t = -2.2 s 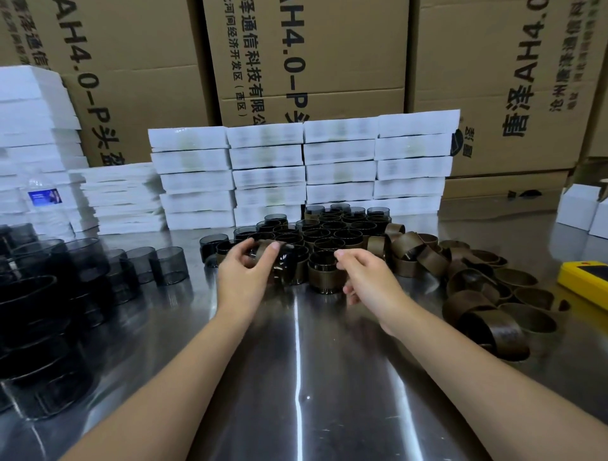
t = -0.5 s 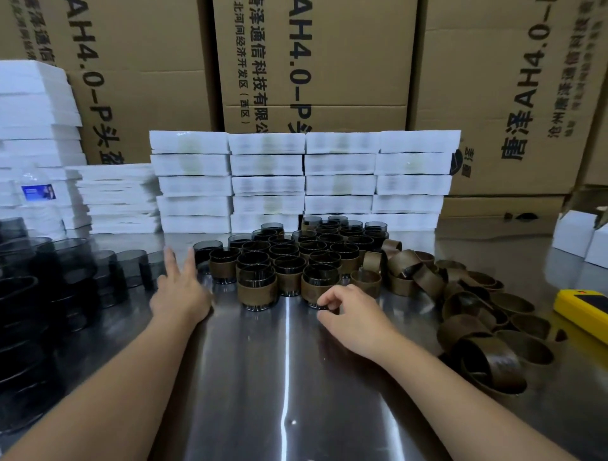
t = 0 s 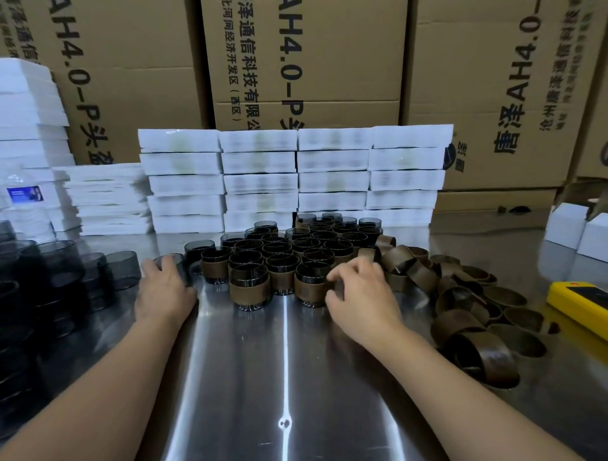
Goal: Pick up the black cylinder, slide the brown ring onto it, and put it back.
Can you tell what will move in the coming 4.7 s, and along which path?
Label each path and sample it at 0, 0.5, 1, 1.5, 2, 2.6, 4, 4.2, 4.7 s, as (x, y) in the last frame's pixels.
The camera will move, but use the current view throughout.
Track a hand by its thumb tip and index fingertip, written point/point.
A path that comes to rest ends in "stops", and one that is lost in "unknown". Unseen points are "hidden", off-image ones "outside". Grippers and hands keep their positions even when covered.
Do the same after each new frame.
black translucent cylinder: (172, 269) (201, 251) (268, 242) (316, 290) (306, 284) (294, 282) (298, 284) stops
brown ring: (423, 278) (428, 271) (407, 269) (372, 249) (351, 256) (339, 263) (310, 276) (311, 279) (299, 271)
left hand: (189, 288)/(170, 263) (213, 273)/(191, 241) (295, 254)/(269, 230) (320, 279)/(326, 284) (310, 271)/(321, 275) (300, 270)/(312, 274) (305, 291)/(297, 263) (305, 292)/(299, 265) (297, 269)/(311, 271)
right hand: (329, 284)/(327, 270) (376, 272)/(425, 248) (384, 275)/(411, 258) (368, 249)/(365, 267) (349, 245)/(348, 277) (322, 255)/(347, 287) (322, 274)/(317, 254) (326, 276)/(317, 264) (316, 255)/(303, 274)

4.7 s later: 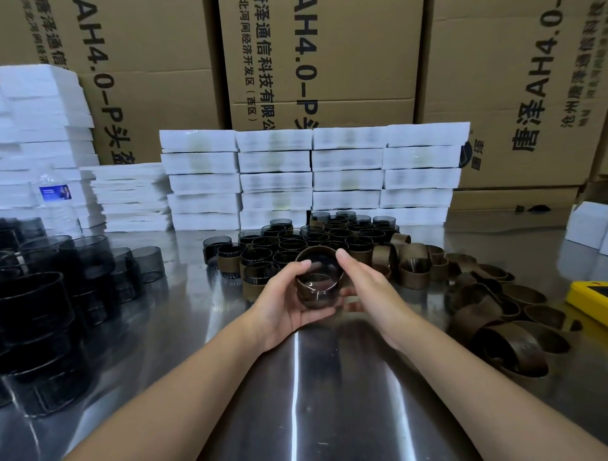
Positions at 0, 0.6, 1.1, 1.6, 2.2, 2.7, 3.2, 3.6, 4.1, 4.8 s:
black translucent cylinder: (318, 280) (321, 285) (325, 288) (326, 283) (327, 281) (371, 279) (354, 282) (358, 284) stops
brown ring: (318, 266) (321, 283) (325, 291) (325, 292) (328, 292) (369, 284) (351, 288) (361, 290) stops
black translucent cylinder: (32, 304) (32, 304) (32, 304) (32, 304) (32, 304) (32, 304) (32, 304) (54, 301) (78, 297) (356, 286)
left hand: (316, 264)/(329, 267) (309, 249)/(338, 269) (305, 254)/(335, 275) (302, 251)/(335, 274) (304, 250)/(339, 272) (250, 253)/(265, 248) (244, 248)/(252, 250) (131, 248)/(93, 234) (120, 286)/(96, 293) (372, 300)/(352, 269)
right hand: (334, 251)/(322, 270) (335, 249)/(316, 287) (340, 250)/(321, 275) (341, 250)/(321, 276) (338, 253)/(323, 276) (361, 267)/(367, 257) (369, 278)/(354, 257) (361, 273)/(342, 273) (359, 272)/(343, 273) (410, 285)/(437, 271)

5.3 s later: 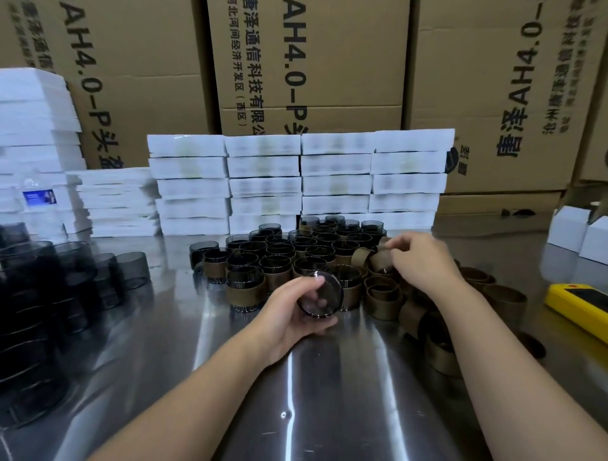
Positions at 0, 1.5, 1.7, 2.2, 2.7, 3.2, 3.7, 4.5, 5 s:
black translucent cylinder: (319, 294) (298, 289) (297, 289) (294, 295) (297, 293) (295, 287) (294, 285) (300, 282) (295, 285)
brown ring: (382, 259) (335, 252) (340, 252) (312, 269) (312, 268) (303, 268) (306, 272) (301, 270) (295, 280)
left hand: (327, 282)/(331, 282) (284, 261)/(307, 275) (284, 260)/(303, 274) (293, 261)/(316, 278) (305, 267)/(318, 269) (306, 272)/(299, 261) (301, 278)/(302, 259) (293, 271)/(317, 268) (274, 250)/(312, 266)
right hand: (395, 247)/(383, 247) (328, 268)/(328, 264) (331, 265)/(333, 265) (309, 274)/(328, 285) (306, 290)/(304, 248) (310, 274)/(310, 257) (323, 271)/(321, 262) (318, 251)/(310, 270) (311, 254)/(304, 279)

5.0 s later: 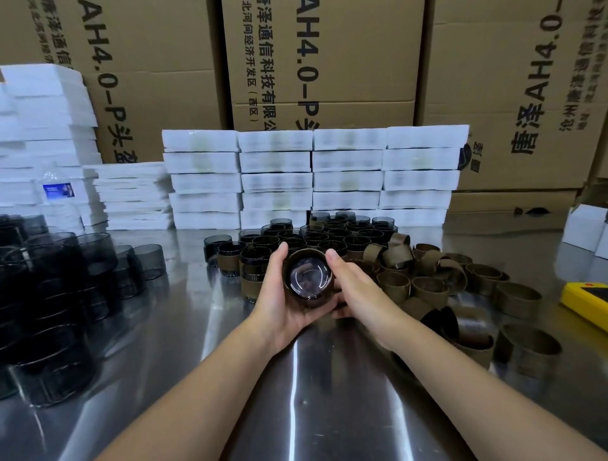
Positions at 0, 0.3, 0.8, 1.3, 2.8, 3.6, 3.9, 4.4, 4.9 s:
black cylinder with brown ring: (253, 281) (253, 281) (253, 281) (253, 281) hidden (249, 273) (246, 269) (244, 274) (244, 274)
black translucent cylinder: (310, 278) (314, 277) (318, 278) (317, 277) (301, 282) (285, 276) stops
brown ring: (310, 274) (316, 276) (320, 284) (319, 285) (303, 289) (282, 282) stops
black translucent cylinder: (52, 366) (52, 366) (52, 366) (52, 366) (52, 366) (52, 366) (52, 366) (52, 366) (184, 344)
left hand: (290, 244)/(327, 260) (296, 242)/(327, 261) (296, 249)/(323, 268) (296, 251)/(322, 265) (312, 283)/(271, 237) (277, 284)/(225, 263) (283, 283)/(226, 261) (211, 273)/(184, 282) (214, 283)/(188, 302)
right hand: (327, 247)/(318, 273) (335, 244)/(318, 271) (339, 247)/(324, 268) (334, 250)/(314, 277) (343, 284)/(347, 258) (322, 311)/(325, 280) (322, 313)/(324, 285) (318, 313)/(319, 289) (317, 314)/(317, 291)

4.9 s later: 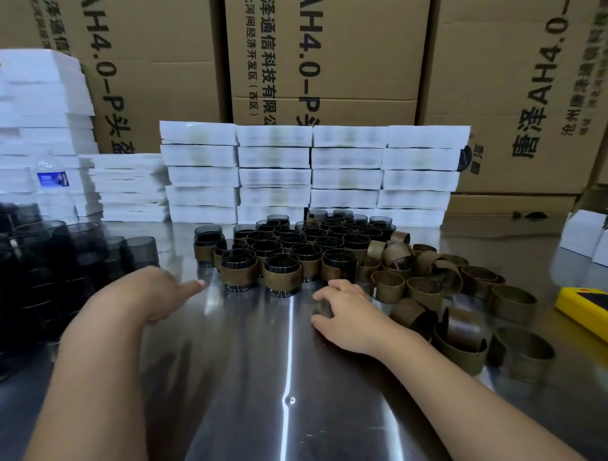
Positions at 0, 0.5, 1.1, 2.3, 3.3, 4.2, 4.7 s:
black translucent cylinder: (170, 338) (310, 319) (316, 298) (310, 290) (299, 289) (294, 280) (288, 276)
brown ring: (388, 286) hidden hidden (331, 249) (318, 261) (305, 257) (310, 268)
left hand: (205, 277)/(178, 295) (356, 342)/(373, 325) (341, 314)/(348, 280) (334, 300)/(322, 273) (311, 252)/(317, 267) (309, 264)/(299, 256) (307, 277)/(294, 253)
right hand: (310, 312)/(311, 288) (368, 272)/(377, 263) (369, 291)/(378, 279) (329, 256)/(341, 269) (304, 282)/(333, 286) (310, 262)/(312, 248) (328, 277)/(311, 255)

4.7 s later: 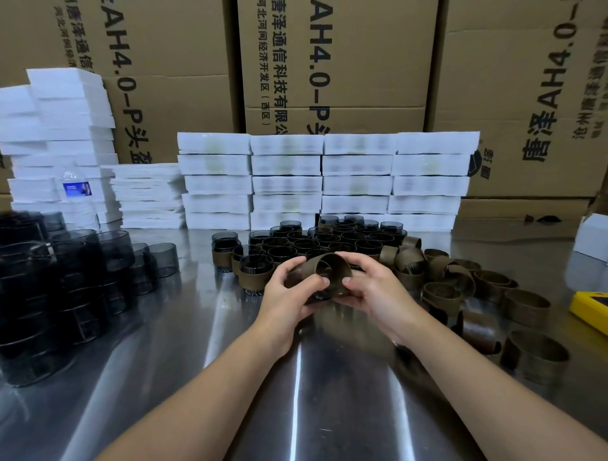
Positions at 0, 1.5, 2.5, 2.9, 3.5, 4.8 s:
black translucent cylinder: (309, 280) (323, 283) (322, 284) (321, 289) (325, 286) (321, 292)
brown ring: (328, 273) (323, 279) (322, 290) (323, 296) (326, 294) (324, 300)
left hand: (324, 282)/(311, 258) (316, 251)/(345, 269) (311, 257)/(335, 273) (316, 257)/(340, 278) (316, 253)/(340, 274) (328, 309)/(323, 254)
right hand: (344, 282)/(328, 260) (334, 249)/(322, 276) (335, 249)/(325, 270) (331, 250)/(320, 277) (335, 250)/(320, 274) (341, 288)/(332, 287)

